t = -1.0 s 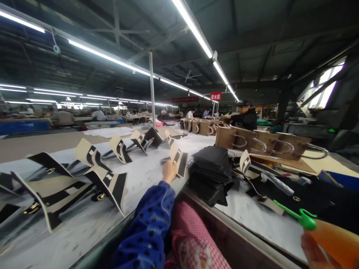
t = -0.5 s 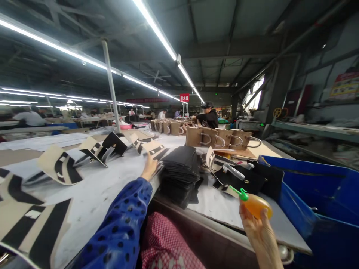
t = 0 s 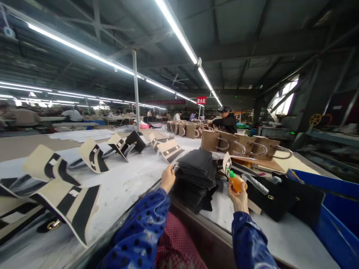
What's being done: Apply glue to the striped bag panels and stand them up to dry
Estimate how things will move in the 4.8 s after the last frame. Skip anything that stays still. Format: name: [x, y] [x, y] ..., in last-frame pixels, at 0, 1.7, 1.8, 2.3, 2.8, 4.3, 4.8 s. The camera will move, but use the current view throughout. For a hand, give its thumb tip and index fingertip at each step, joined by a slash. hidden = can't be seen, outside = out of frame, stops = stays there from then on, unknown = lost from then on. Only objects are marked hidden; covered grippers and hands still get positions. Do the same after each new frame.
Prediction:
orange glue bottle with green nozzle: [237, 183] [271, 247] [263, 244] [275, 253] [288, 261] outside outside
beige and black striped bag panel: [242, 178] [236, 245] [235, 249] outside outside outside outside
left hand: [176, 167]/[174, 164] [206, 241]/[205, 235] [203, 237]/[205, 233] outside/[229, 265] [240, 261]/[242, 266] outside/[226, 241] [224, 266]/[228, 242]
right hand: [241, 178]/[235, 176] [283, 262]/[266, 243] [276, 256]/[258, 239] [288, 267]/[271, 242] [291, 268]/[277, 233] outside/[276, 254] outside/[268, 249]

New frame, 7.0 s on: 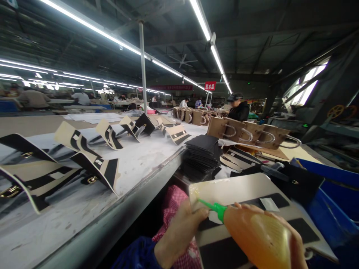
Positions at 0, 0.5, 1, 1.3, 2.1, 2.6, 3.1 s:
orange glue bottle with green nozzle: [257, 235] [263, 211] [257, 228] [257, 228] [270, 210] [256, 227] [265, 210]
beige and black striped bag panel: [247, 213] [229, 219] [223, 219] [221, 219] [218, 224] [210, 220] [210, 220]
left hand: [220, 210]/[221, 197] [209, 211]/[211, 194] [202, 209]/[204, 200] [203, 209]/[206, 202] [192, 213]/[198, 206] [190, 211]/[194, 205] [180, 213]/[184, 208]
right hand: [262, 239]/[266, 214] [243, 217]/[274, 204] [255, 222]/[267, 201] [255, 222]/[268, 202] [253, 217]/[283, 203] [254, 226]/[269, 207] [252, 207]/[279, 195]

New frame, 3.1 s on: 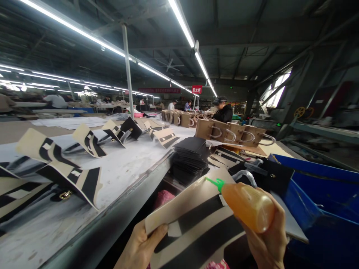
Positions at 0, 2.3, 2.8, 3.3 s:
orange glue bottle with green nozzle: [247, 205] [256, 202] [272, 210] [282, 215]
beige and black striped bag panel: [197, 223] hidden [154, 163] [125, 153]
right hand: [235, 204]/[257, 190] [241, 204]/[268, 192] unknown

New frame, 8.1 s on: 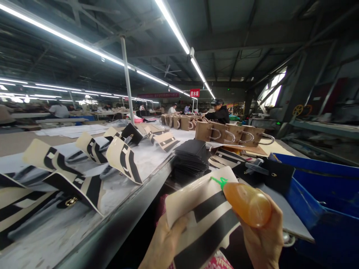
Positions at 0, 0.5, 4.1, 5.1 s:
orange glue bottle with green nozzle: [247, 203] [253, 209] [302, 211] [258, 193]
beige and black striped bag panel: [205, 214] [206, 220] [151, 150] [151, 153]
left hand: [188, 211]/[186, 202] [180, 215]/[179, 212] [154, 154]/[149, 150] [187, 191]/[185, 182]
right hand: [234, 211]/[256, 199] [240, 208]/[264, 196] [302, 212]/[293, 205] [260, 192]/[254, 190]

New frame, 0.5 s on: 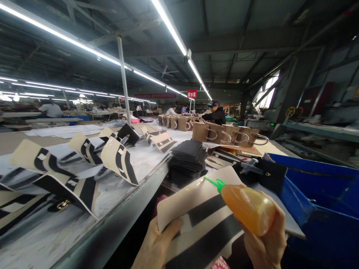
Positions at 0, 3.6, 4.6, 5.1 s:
orange glue bottle with green nozzle: [247, 208] [293, 209] [253, 193] [286, 227]
beige and black striped bag panel: [202, 220] [148, 151] [148, 154] [148, 154]
beige and black striped bag panel: hidden [233, 177] [233, 177] [218, 200]
left hand: [177, 216]/[175, 212] [150, 155]/[145, 150] [184, 191]/[182, 182] unknown
right hand: [235, 208]/[258, 195] [294, 210]/[286, 203] [254, 191]/[249, 190] [300, 227]/[268, 213]

